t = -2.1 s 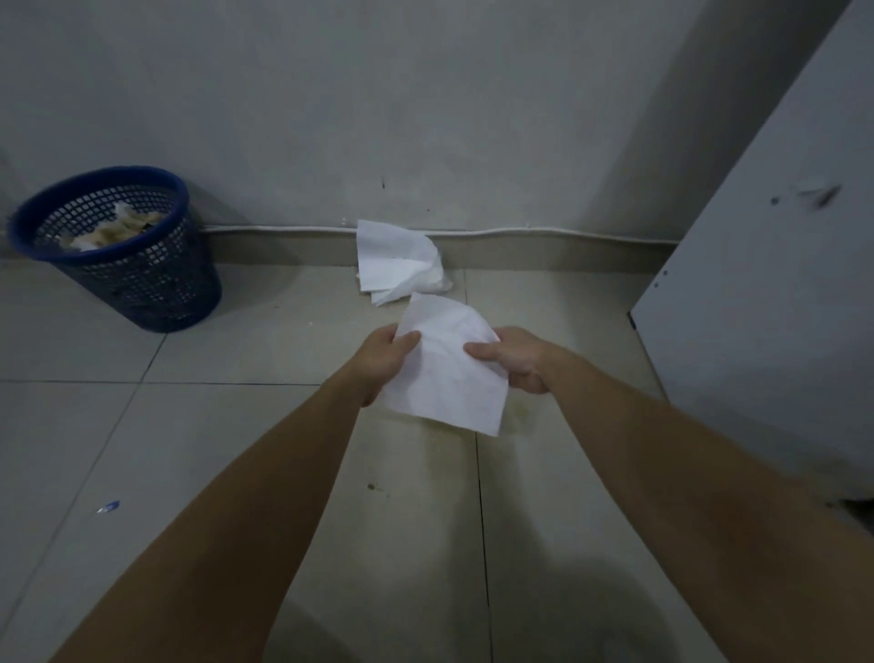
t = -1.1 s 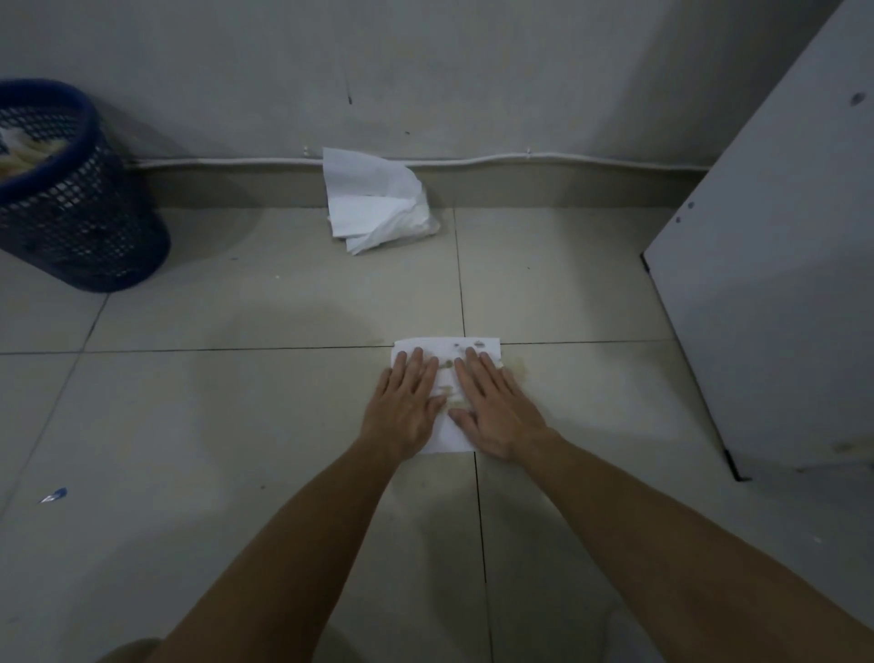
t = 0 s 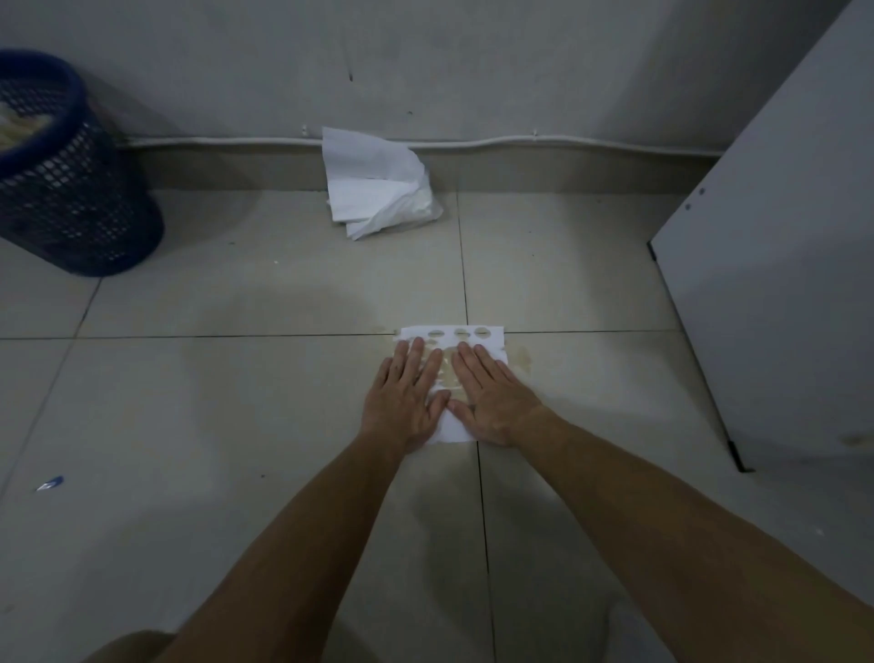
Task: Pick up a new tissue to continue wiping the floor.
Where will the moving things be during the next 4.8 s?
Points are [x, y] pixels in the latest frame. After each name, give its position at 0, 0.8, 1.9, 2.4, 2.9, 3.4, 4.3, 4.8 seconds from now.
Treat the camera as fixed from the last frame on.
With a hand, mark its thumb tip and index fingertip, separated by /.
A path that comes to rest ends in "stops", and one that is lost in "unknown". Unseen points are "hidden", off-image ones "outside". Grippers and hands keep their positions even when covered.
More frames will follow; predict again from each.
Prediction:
white paper tissue: [449, 381] [445, 383] [429, 363] [394, 334] [402, 361] [386, 337] [382, 414] [358, 392]
left hand: [446, 389]/[433, 346] [416, 376]/[402, 336] [365, 360]/[350, 326] [350, 357]/[334, 327] [352, 357]/[334, 326] [343, 356]/[333, 326] stops
right hand: [448, 399]/[457, 352] [445, 400]/[479, 350] [410, 383]/[438, 343] [392, 357]/[373, 344] [409, 367]/[432, 341] [378, 359]/[387, 327] [395, 433]/[383, 402] [364, 402]/[356, 368]

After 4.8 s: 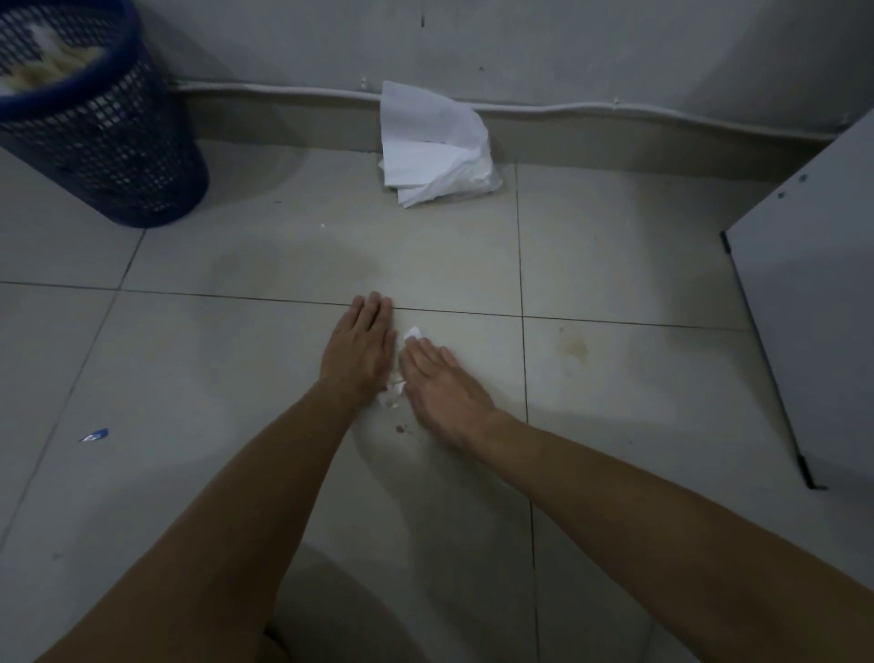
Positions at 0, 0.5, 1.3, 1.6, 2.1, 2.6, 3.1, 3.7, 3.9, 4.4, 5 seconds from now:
white paper tissue: [406, 369] [425, 431] [511, 432] [571, 385] [585, 357] [591, 339] [564, 309] [556, 307] [564, 348] [526, 343] [501, 353]
left hand: [391, 333]/[382, 298] [411, 397]/[413, 389] [500, 453]/[512, 411] [584, 417]/[590, 387] [582, 386]/[599, 355] [586, 367]/[598, 330] [562, 329]/[567, 300] [558, 336]/[564, 313] [560, 383]/[572, 346] [525, 369]/[529, 339] [338, 358]/[346, 334]
right hand: [412, 380]/[405, 344] [448, 421]/[430, 400] [562, 426]/[579, 389] [615, 396]/[632, 366] [611, 384]/[627, 350] [610, 383]/[626, 349] [609, 383]/[625, 348] [608, 382]/[624, 348] [607, 384]/[623, 349] [607, 377]/[613, 357] [505, 382]/[499, 358]

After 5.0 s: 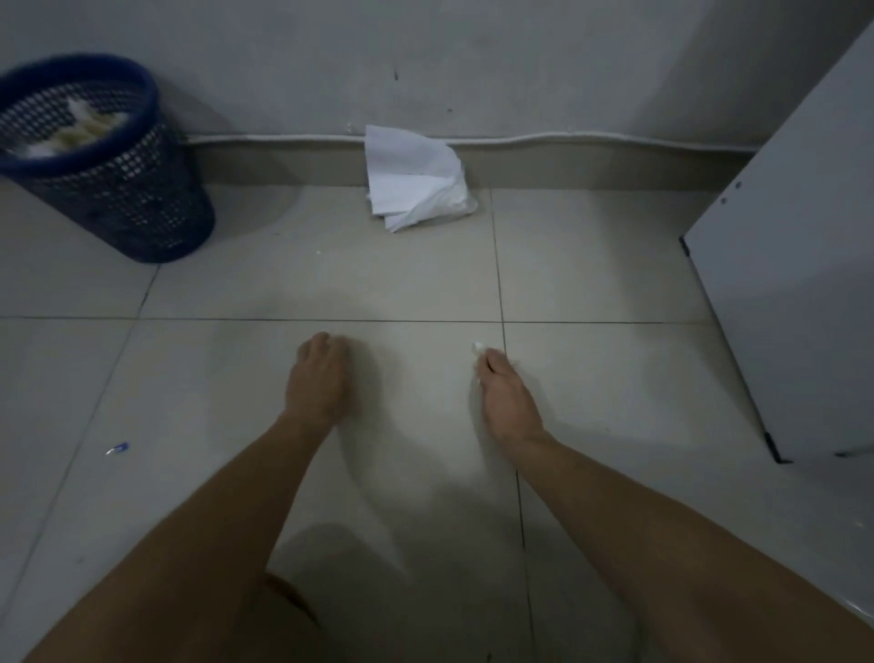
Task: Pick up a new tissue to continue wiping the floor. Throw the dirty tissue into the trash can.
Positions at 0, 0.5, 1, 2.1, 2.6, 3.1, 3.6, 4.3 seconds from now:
white paper tissue: [482, 355] [352, 410] [336, 372] [355, 484] [498, 413] [526, 347] [484, 324] [236, 91]
left hand: [334, 368]/[340, 347] [312, 377]/[321, 349] [292, 370]/[305, 347] [323, 386]/[303, 371] [319, 396]/[305, 383] [321, 385]/[307, 373] [347, 342]/[338, 324] [124, 140]/[118, 134]
right hand: [487, 381]/[481, 361] [372, 428]/[351, 410] [344, 393]/[331, 379] [365, 530]/[350, 485] [504, 446]/[494, 409] [531, 357]/[529, 349] [491, 331]/[485, 313] [255, 101]/[237, 73]

